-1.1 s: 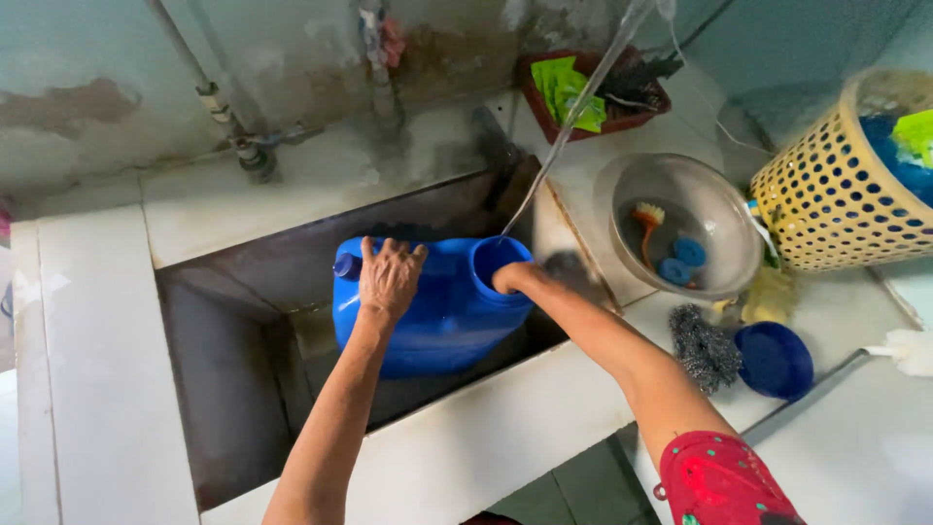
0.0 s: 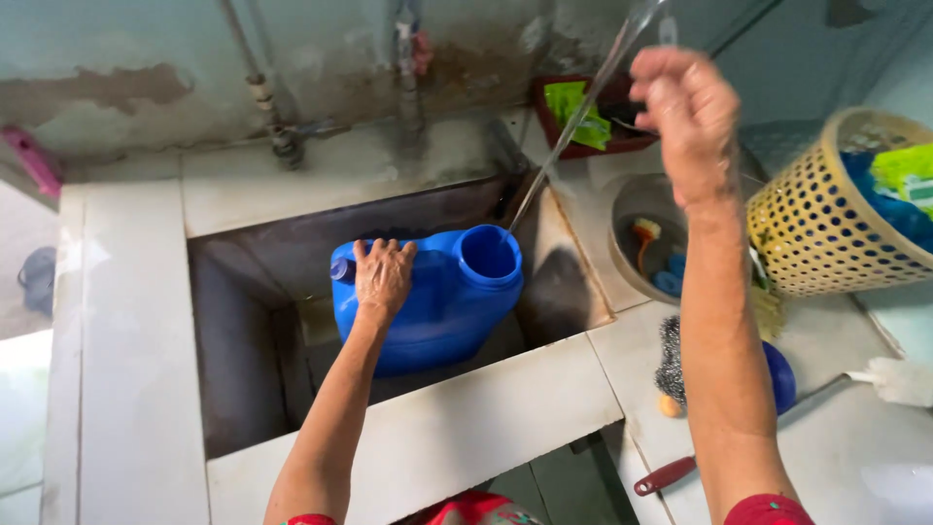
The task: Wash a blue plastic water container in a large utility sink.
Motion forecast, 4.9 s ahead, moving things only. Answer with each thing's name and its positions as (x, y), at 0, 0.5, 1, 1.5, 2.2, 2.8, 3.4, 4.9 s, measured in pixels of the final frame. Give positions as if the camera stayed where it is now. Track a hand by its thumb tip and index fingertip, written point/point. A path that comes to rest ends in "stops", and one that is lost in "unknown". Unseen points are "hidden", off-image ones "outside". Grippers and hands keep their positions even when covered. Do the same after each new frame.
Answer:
blue plastic water container: (427, 302) (432, 294) (429, 295) (430, 291) (437, 297) (436, 309) (439, 291) (419, 283)
long bottle brush with red handle: (799, 407) (799, 407) (799, 407) (794, 405) (878, 440) (660, 336) (545, 283) (503, 273)
left hand: (401, 260)/(408, 254) (417, 267)/(413, 254) (428, 270)/(404, 257) (413, 262)/(407, 244) (424, 266)/(424, 246) (430, 276)/(430, 251) (448, 285)/(447, 289) (405, 238)/(412, 254)
right hand: (650, 89)/(644, 63) (534, 277)/(530, 266) (679, 300)/(674, 290) (749, 415)/(784, 416) outside/(864, 517) (609, 325)/(601, 312) (489, 282)/(494, 279) (523, 283)/(506, 274)

